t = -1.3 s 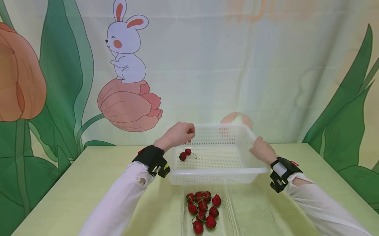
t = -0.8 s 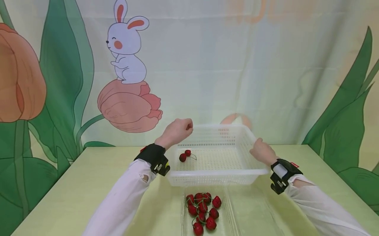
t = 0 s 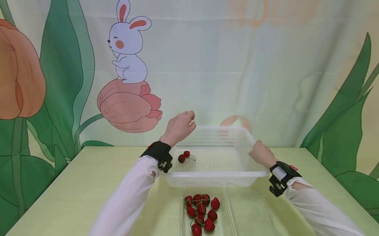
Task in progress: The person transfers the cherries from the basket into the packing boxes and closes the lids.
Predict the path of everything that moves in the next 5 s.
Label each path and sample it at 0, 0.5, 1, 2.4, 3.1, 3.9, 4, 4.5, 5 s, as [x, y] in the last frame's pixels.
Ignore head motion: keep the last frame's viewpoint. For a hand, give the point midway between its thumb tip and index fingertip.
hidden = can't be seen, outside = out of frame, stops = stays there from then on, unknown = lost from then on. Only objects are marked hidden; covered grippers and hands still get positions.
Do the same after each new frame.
left hand: [189, 122] [190, 119] [190, 123] [188, 139] [188, 146] [185, 153] [185, 153] [183, 155] [182, 156]

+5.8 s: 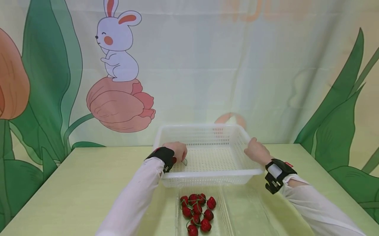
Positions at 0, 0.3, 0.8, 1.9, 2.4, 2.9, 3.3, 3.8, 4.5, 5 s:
pair of red cherries: [176, 160] [179, 162] [179, 162] [179, 155] [182, 147] [184, 141] [184, 139] [187, 137] [191, 145] [197, 169]
left hand: [177, 156] [175, 158] [176, 158] [178, 146] [180, 139] [181, 133] [181, 131] [182, 129] [185, 137] [189, 158]

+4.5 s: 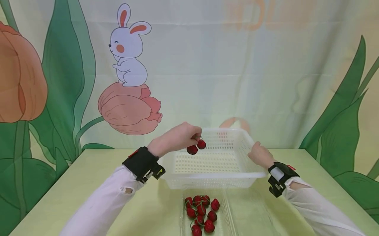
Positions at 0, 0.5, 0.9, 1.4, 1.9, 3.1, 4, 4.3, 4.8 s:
pair of red cherries: [197, 147] [202, 170] [201, 181] [207, 209] [208, 230] hidden hidden hidden hidden
left hand: [190, 140] [195, 159] [193, 170] [200, 194] [202, 214] [203, 225] [202, 214] [202, 198] [197, 174]

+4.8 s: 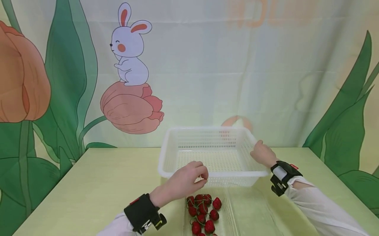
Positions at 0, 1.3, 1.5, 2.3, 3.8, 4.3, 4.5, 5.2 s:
white plastic basket: [212, 157] [202, 157] [196, 157] [183, 157] [159, 158] [159, 159] [158, 158] [143, 158]
left hand: [199, 173] [183, 170] [177, 169] [163, 169] [183, 170] [186, 174] [184, 174] [170, 173]
right hand: [245, 148] [238, 146] [233, 143] unknown

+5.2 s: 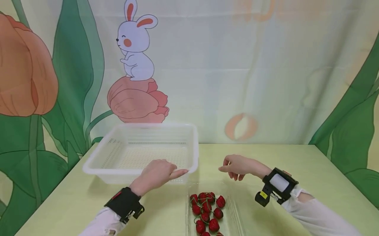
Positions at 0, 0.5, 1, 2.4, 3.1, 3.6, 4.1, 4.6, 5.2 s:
white plastic basket: [147, 153] [137, 153] [130, 154] [125, 154] stops
clear plastic clamshell box: [212, 214] [212, 214] [212, 214] [214, 201] [214, 201] [215, 199] [216, 191] [215, 185] [215, 182]
left hand: [174, 169] [164, 167] [157, 167] [153, 165] [192, 167] [189, 172] stops
right hand: [215, 166] [223, 184] [223, 190] [215, 172] [223, 181] [221, 176] [220, 164] [229, 157] [228, 156]

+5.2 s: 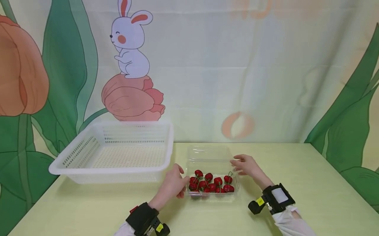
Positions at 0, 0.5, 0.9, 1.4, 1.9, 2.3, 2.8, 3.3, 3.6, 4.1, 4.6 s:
clear plastic clamshell box: [211, 181] [210, 181] [211, 179] [211, 179] [209, 176] [209, 176] [209, 176] [209, 173] [210, 173] stops
left hand: [183, 171] [184, 172] [184, 172] [183, 171] [182, 170] [183, 169] [182, 166] [180, 162] [181, 160] [185, 169] [186, 171]

